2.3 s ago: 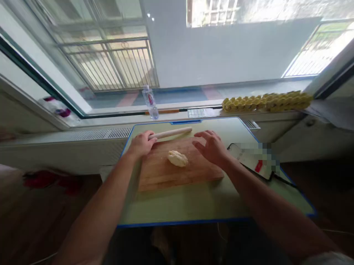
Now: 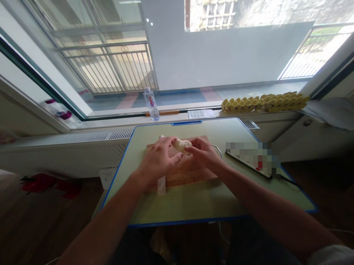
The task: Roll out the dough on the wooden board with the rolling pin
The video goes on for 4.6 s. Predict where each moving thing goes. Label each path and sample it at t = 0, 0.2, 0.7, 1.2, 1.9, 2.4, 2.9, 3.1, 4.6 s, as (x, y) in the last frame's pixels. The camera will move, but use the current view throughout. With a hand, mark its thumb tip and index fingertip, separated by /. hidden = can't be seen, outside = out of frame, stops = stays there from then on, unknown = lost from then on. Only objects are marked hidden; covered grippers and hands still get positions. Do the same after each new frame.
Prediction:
lump of pale dough: (181, 145) (183, 143) (175, 140) (186, 145) (192, 151) (181, 145) (186, 147) (188, 148) (189, 146)
left hand: (181, 153)/(179, 140) (189, 152)/(183, 132) (181, 143)/(177, 134) (192, 149)/(187, 130) (190, 145)/(187, 133) (191, 148)/(188, 135) (177, 135)/(171, 153) (185, 138)/(191, 138) (193, 149)/(192, 139)
right hand: (184, 146)/(186, 145) (185, 146)/(188, 145) (187, 136)/(190, 136) (185, 130)/(179, 139) (188, 130)/(187, 141) (200, 122)/(179, 145) (184, 131)/(168, 150) (192, 130)/(175, 141) (188, 130)/(183, 137)

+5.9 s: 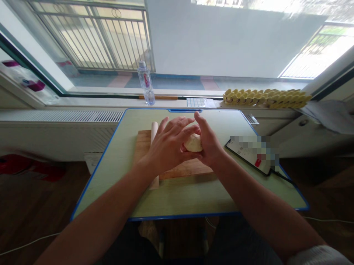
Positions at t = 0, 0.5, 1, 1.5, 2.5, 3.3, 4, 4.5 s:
light wooden rolling pin: (154, 152) (154, 152) (154, 152) (154, 152) (154, 154) (150, 160) (151, 160) (163, 152)
lump of pale dough: (192, 143) (195, 137) (166, 140) (188, 141) (183, 140) (172, 146) (170, 152) (182, 155)
left hand: (200, 154)/(201, 129) (202, 151)/(203, 126) (183, 131)/(175, 138) (186, 128)/(189, 129) (156, 113)/(160, 120) (161, 122)/(160, 123) (159, 131)/(151, 125) (158, 124)/(160, 119)
right hand: (195, 111)/(184, 130) (210, 105)/(188, 126) (195, 114)/(160, 136) (192, 115)/(172, 131) (172, 140)/(178, 137) (173, 152)/(171, 136) (165, 156)/(167, 135) (165, 148)/(171, 132)

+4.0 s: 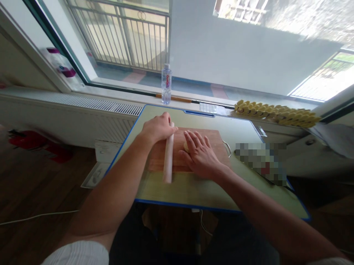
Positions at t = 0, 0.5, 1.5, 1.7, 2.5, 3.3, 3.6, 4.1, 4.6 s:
light wooden rolling pin: (169, 152) (180, 147) (196, 138) (196, 139) (196, 142) (199, 147) (202, 156) (201, 153) (201, 161)
lump of pale dough: (187, 147) (202, 150) stops
left hand: (176, 128)/(169, 122) (178, 121)/(180, 117) (187, 127)/(187, 127) (188, 130)/(186, 132) (188, 132)/(187, 132) (191, 139)/(191, 138) (193, 152)/(195, 145) (194, 146)/(194, 141) (195, 158)/(196, 148)
right hand: (181, 150)/(184, 133) (186, 142)/(190, 130) (208, 134)/(203, 133) (209, 136)/(205, 135) (211, 137)/(207, 136) (210, 149)/(208, 143) (216, 163)/(213, 154) (213, 152)/(210, 147) (214, 169)/(214, 156)

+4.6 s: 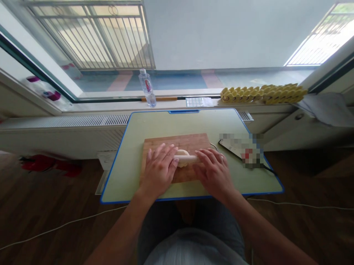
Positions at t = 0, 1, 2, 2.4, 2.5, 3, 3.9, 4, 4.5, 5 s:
light wooden rolling pin: (185, 159) (186, 157) (183, 150) (185, 159) (185, 151) (185, 162) (186, 145) (188, 150) (200, 143) (192, 151)
left hand: (177, 159)/(179, 148) (177, 155)/(178, 145) (176, 149)/(176, 140) (177, 163)/(177, 150) (177, 151)/(176, 141) (175, 165)/(175, 150) (178, 146)/(178, 139) (179, 151)/(178, 139) (180, 153)/(180, 148) (171, 154)/(169, 157)
right hand: (196, 164)/(196, 153) (195, 161)/(197, 149) (193, 147)/(194, 139) (194, 162)/(195, 149) (192, 151)/(193, 142) (195, 166)/(195, 153) (195, 152)/(195, 144) (196, 154)/(196, 150) (207, 157)/(208, 154) (203, 163)/(201, 158)

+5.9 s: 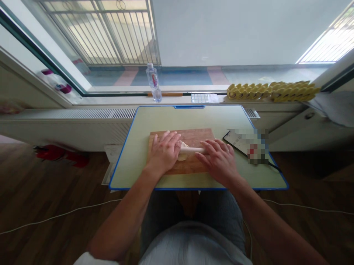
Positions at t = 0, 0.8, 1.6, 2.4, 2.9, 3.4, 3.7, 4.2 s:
light wooden rolling pin: (191, 150) (187, 146) (185, 143) (183, 146) (188, 152) (189, 146) (189, 158) (190, 146)
left hand: (180, 142)/(182, 136) (175, 139)/(175, 133) (173, 133)/(173, 127) (171, 136)/(173, 131) (179, 149)/(180, 139) (180, 138)/(180, 132) (178, 157)/(178, 144) (180, 138)/(180, 133)
right hand: (197, 153)/(200, 142) (195, 144)/(196, 138) (195, 140)/(195, 136) (191, 144)/(194, 137) (195, 153)/(194, 148) (197, 144)/(200, 140) (203, 164)/(201, 152) (201, 142)/(200, 138)

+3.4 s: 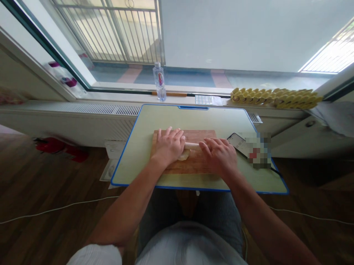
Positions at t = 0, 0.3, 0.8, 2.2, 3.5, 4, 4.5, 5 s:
light wooden rolling pin: (192, 146) (193, 158) (193, 146) (191, 144) (192, 148) (191, 148) (191, 158) (190, 146)
left hand: (184, 137)/(185, 132) (182, 156)/(182, 143) (185, 137)/(184, 132) (185, 137)/(183, 131) (183, 141)/(182, 135) (183, 143)/(181, 135) (181, 158)/(180, 144) (183, 136)/(183, 133)
right hand: (201, 144)/(204, 140) (206, 164)/(205, 152) (205, 142)/(204, 138) (199, 143)/(203, 134) (198, 151)/(201, 141) (201, 148)/(202, 139) (203, 165)/(204, 150) (199, 144)/(200, 141)

